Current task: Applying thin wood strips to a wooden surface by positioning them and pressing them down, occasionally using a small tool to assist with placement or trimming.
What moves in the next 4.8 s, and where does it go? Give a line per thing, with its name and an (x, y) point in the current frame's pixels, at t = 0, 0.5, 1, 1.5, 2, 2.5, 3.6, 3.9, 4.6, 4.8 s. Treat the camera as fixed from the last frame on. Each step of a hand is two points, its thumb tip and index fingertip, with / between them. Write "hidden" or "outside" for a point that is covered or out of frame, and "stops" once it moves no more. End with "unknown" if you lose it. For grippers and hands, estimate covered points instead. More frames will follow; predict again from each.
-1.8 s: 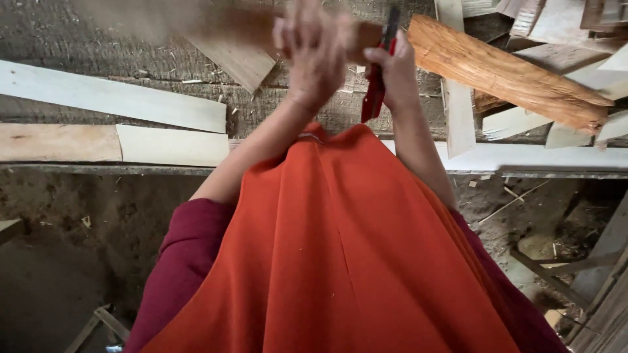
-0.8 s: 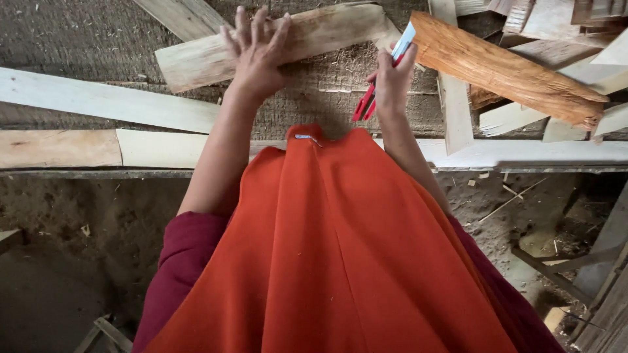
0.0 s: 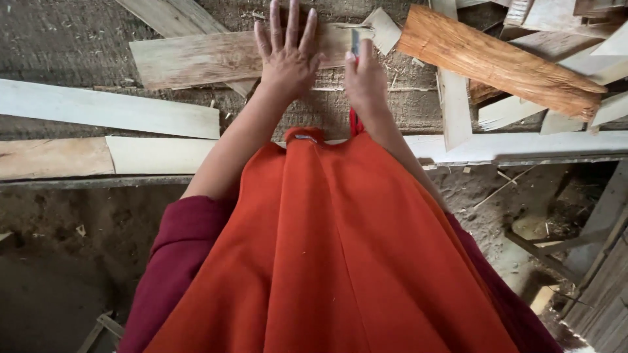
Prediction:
red utility knife: (354, 76) (342, 74) (341, 86) (341, 103) (347, 106) (342, 76) (339, 107) (341, 85) (340, 73) (341, 90)
left hand: (324, 52)/(312, 10) (332, 57)/(315, 19) (331, 62)/(313, 19) (333, 61)/(314, 23) (328, 65)/(315, 22) (327, 58)/(313, 23) (330, 60)/(314, 21) (327, 61)/(313, 19) (320, 55)/(312, 21) (326, 57)/(312, 17)
right hand: (353, 54)/(356, 49) (336, 53)/(343, 40) (331, 67)/(338, 57) (334, 83)/(340, 76) (337, 86)/(344, 80) (334, 51)/(341, 40) (334, 91)/(339, 83) (336, 72)/(348, 53) (326, 49)/(333, 32) (331, 73)/(335, 57)

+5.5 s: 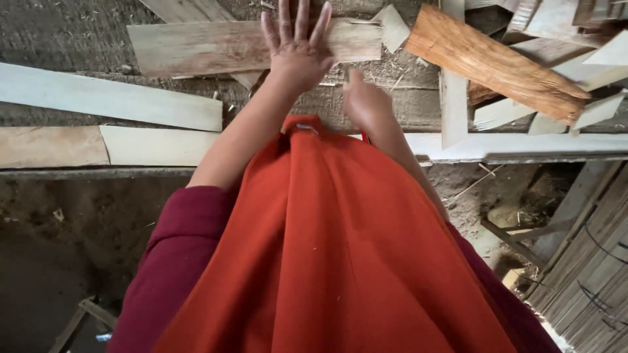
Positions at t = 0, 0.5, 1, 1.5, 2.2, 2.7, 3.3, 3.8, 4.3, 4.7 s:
red utility knife: (357, 106) (353, 68) (354, 87) (351, 102) (353, 70) (354, 71) (375, 67) (377, 44) (389, 83) (458, 97)
brown-streaked veneer strip: (255, 45) (251, 45) (249, 45) (242, 46) (240, 46) (238, 45) (185, 27) (170, 18) (162, 6) (199, 26)
square veneer offcut: hidden hidden hidden (367, 39) (367, 39) (367, 39) (367, 39) (365, 50) (374, 94) (436, 107)
left hand: (338, 55)/(326, 5) (339, 51)/(327, 8) (342, 53)/(324, 9) (339, 55)/(327, 8) (337, 52)/(330, 3) (334, 51)/(328, 5) (321, 36)/(306, 54) (282, 59)/(294, 13) (295, 58)/(294, 14) (346, 70)/(361, 42)
right hand: (349, 85)/(350, 80) (347, 44)/(354, 34) (344, 62)/(348, 56) (348, 93)/(347, 82) (347, 41)/(356, 23) (343, 47)/(355, 24) (376, 54)/(384, 35) (359, 57)/outside (379, 91)/(391, 83) (445, 105)/(461, 97)

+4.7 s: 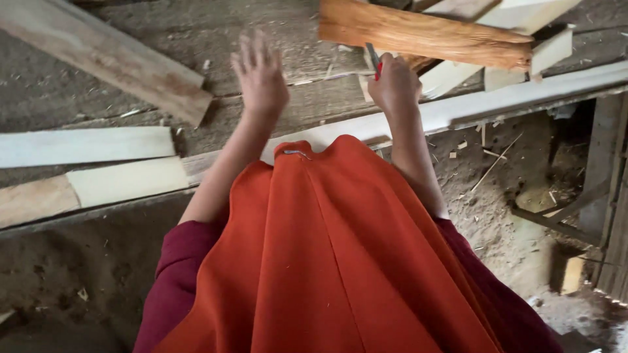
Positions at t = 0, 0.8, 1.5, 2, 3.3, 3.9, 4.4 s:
red utility knife: (379, 71) (443, 33) (472, 13) hidden (398, 40) (380, 37) (360, 69)
square veneer offcut: (368, 88) (415, 74) stops
long pale veneer strip: outside outside outside (500, 9) (345, 44) (242, 40) (218, 45)
left hand: (269, 76)/(273, 48) (387, 66)/(397, 57) (432, 35)/(437, 33) (437, 44)/(450, 45) (279, 32)/(288, 34) (153, 65)/(179, 59) (148, 61)/(177, 52)
right hand: (370, 81)/(382, 70) (429, 21)/(432, 15) (472, 6)/outside (479, 19)/outside (393, 38)/(391, 35) (386, 20)/outside (353, 37)/(353, 42)

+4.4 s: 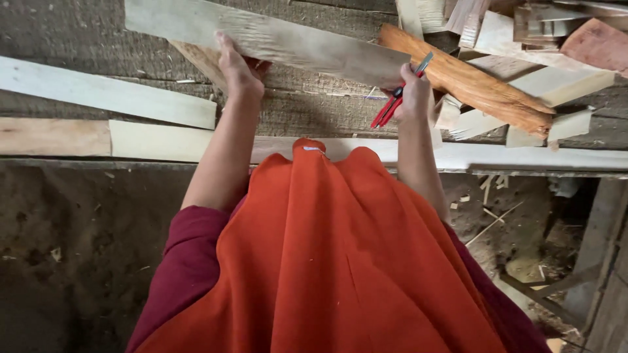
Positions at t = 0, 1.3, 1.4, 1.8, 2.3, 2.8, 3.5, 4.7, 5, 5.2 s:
red utility knife: (400, 92) (359, 60) (369, 52) (351, 50) (329, 46) (313, 40) (349, 49) (362, 49) (355, 49) (347, 72)
long pale veneer strip: (275, 41) (239, 21) (242, 19) (244, 39) (252, 61) (252, 49) (257, 57) (273, 57) (240, 44) (218, 31)
left hand: (217, 34)/(242, 36) (246, 56)/(229, 54) (195, 14)/outside (179, 20)/(213, 9) (210, 12)/(218, 41) (209, 6)/outside outside/(218, 22) outside (182, 0)/(196, 4) outside/(199, 10)
right hand: (402, 63)/(400, 67) (343, 64)/(347, 56) (363, 45)/(361, 41) (347, 77)/(344, 58) (305, 36)/(308, 29) (289, 23)/(291, 24) (336, 35)/(332, 37) (348, 35)/(348, 35) (329, 35)/(338, 41) (321, 68)/(320, 70)

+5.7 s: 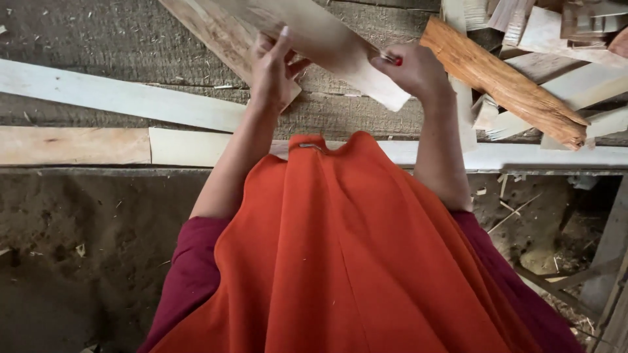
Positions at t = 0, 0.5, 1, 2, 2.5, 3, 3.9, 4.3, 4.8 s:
red utility knife: (396, 61) (373, 83) (472, 117) (534, 61) (549, 30) (482, 71) (460, 94) (435, 106) (429, 100)
long pale veneer strip: (304, 29) (256, 44) (264, 41) stops
short pale veneer strip with tan end: hidden hidden hidden (538, 22) (558, 14) (508, 49) (411, 61) (391, 60) (388, 57)
left hand: (290, 32)/(289, 37) (296, 44)/(258, 19) (425, 96)/(424, 83) (465, 86)/(476, 75) (466, 86)/(473, 74) (476, 73)/(468, 60) (396, 47)/(402, 44) (372, 63)/(358, 26) (341, 88)/(351, 59)
right hand: (372, 61)/(383, 74) (369, 86)/(367, 70) (469, 117)/(469, 90) (530, 62)/(540, 12) (542, 44)/(566, 1) (432, 82)/(468, 19) (441, 110)/(438, 105) (417, 99)/(416, 93) (409, 96)/(408, 84)

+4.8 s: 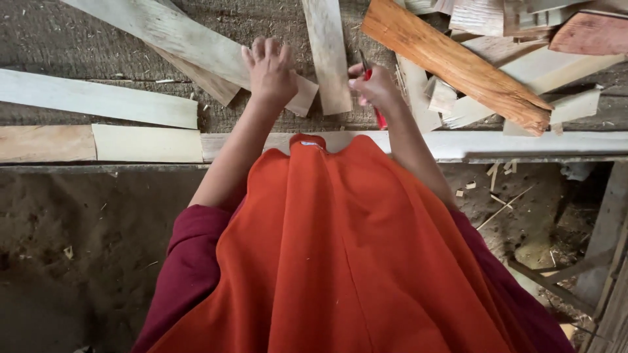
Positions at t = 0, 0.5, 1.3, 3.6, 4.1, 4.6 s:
red utility knife: (372, 90) (357, 78) outside hidden (352, 26) (353, 40)
short pale veneer strip with tan end: (326, 47) (328, 41) (317, 26) (326, 30) (323, 32) (323, 37)
left hand: (279, 80)/(289, 51) (338, 60)/(320, 2) (326, 62)/(310, 3) (330, 61)/outside (332, 62)/outside (336, 61)/outside
right hand: (351, 86)/(351, 74) (350, 64)/(351, 59) outside unknown

